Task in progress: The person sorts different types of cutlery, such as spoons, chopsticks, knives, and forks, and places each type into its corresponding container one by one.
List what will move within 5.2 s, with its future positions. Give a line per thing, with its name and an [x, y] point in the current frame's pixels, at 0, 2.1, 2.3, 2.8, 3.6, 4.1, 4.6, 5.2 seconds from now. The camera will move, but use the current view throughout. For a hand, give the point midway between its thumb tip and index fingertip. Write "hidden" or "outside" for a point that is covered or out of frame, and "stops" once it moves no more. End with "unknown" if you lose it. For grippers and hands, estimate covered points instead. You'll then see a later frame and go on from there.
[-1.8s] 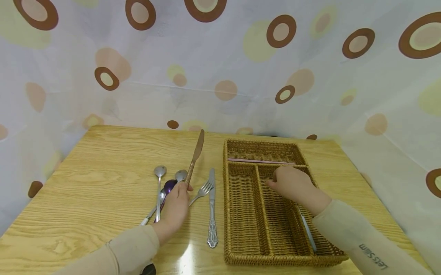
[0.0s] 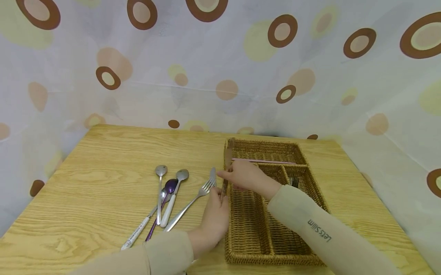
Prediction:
copper table knife: [226, 179] [270, 215] stops
silver fork: [189, 205] [191, 203] [192, 203] [195, 202] [210, 197] [229, 196] [238, 196] [265, 195]
left hand: [231, 191] [191, 209] [191, 210] [200, 204] [217, 199] [235, 195] [243, 198] [220, 212]
right hand: [230, 177] [274, 212] [274, 208] [276, 199] [264, 188] [243, 183] [242, 187] [265, 188]

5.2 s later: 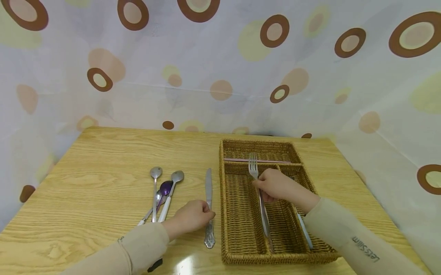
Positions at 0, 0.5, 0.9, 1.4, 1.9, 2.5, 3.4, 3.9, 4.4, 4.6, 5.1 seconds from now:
silver fork: [260, 195] [279, 195] [301, 200] [300, 206] [300, 211] stops
ornate silver knife: [209, 208] [211, 208] [210, 207] [203, 204] [199, 202] [196, 203] [211, 188] [226, 187] [243, 188] [247, 187] [264, 196]
left hand: [216, 213] [215, 217] [213, 216] [206, 213] [204, 211] [203, 210] [218, 193] [232, 193] [250, 194] [253, 194] [250, 201]
right hand: [260, 188] [278, 189] [300, 194] unknown

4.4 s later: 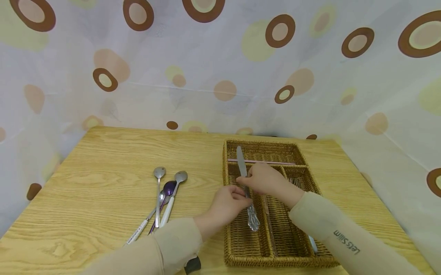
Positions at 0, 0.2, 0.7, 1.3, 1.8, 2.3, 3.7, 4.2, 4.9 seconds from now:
ornate silver knife: [247, 189] [250, 188] [268, 198] [279, 212] [276, 212] [272, 218] stops
spoon with cow-print handle: [172, 200] [172, 200] [172, 200] [172, 200] [172, 200] [175, 200] [215, 195] [233, 197] [244, 202]
left hand: [253, 196] [257, 196] [254, 203] [179, 198] [178, 206] [180, 206] [222, 201] [241, 203] [242, 211]
right hand: [249, 184] [252, 184] [269, 193] [279, 205] [277, 206] [273, 210] [258, 183] [245, 187] [245, 192]

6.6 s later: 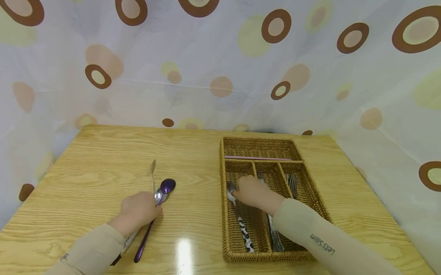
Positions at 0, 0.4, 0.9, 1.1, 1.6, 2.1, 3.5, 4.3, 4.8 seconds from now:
long silver spoon: [154, 190] [160, 185] [176, 173] [187, 174] [203, 178] [230, 187] [241, 215] [242, 221] [242, 221]
purple spoon: [153, 220] [153, 220] [153, 220] [153, 220] [153, 220] [153, 220] [154, 218] [155, 211] [163, 202]
left hand: [162, 208] [166, 196] [185, 187] [197, 193] [214, 198] [238, 213] [157, 222] [162, 216] [169, 207]
right hand: [241, 194] [246, 190] [246, 186] [244, 181] [237, 178] [234, 175] [245, 208] [242, 193] [243, 193]

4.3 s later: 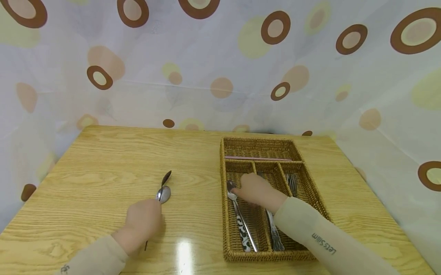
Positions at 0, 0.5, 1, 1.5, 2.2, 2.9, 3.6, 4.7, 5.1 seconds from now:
purple spoon: [156, 210] [165, 201] [174, 199] [182, 198] [198, 199] [221, 203] [229, 207] [238, 210] [238, 212]
spoon with white handle: [163, 195] [163, 195] [163, 195] [163, 195] [163, 195] [163, 195] [163, 195] [145, 219] [148, 218]
left hand: [163, 216] [170, 207] [177, 203] [188, 204] [205, 203] [226, 211] [231, 215] [149, 224] [151, 225]
right hand: [242, 193] [243, 193] [243, 189] [243, 188] [241, 185] [235, 184] [234, 187] [240, 193] [240, 195]

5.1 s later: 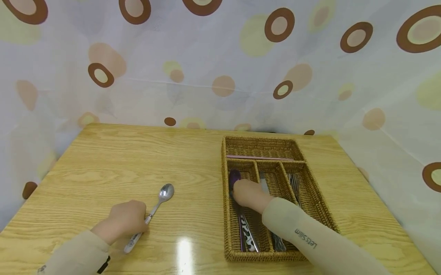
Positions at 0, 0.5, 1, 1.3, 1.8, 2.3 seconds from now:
spoon with white handle: [150, 218] [166, 215] [185, 205] [191, 199] [209, 193] [224, 192]
left hand: [152, 224] [171, 221] [192, 210] [198, 204] [216, 199] [230, 199]
right hand: [242, 195] [242, 187] [240, 182] [237, 181] [226, 179] [228, 179]

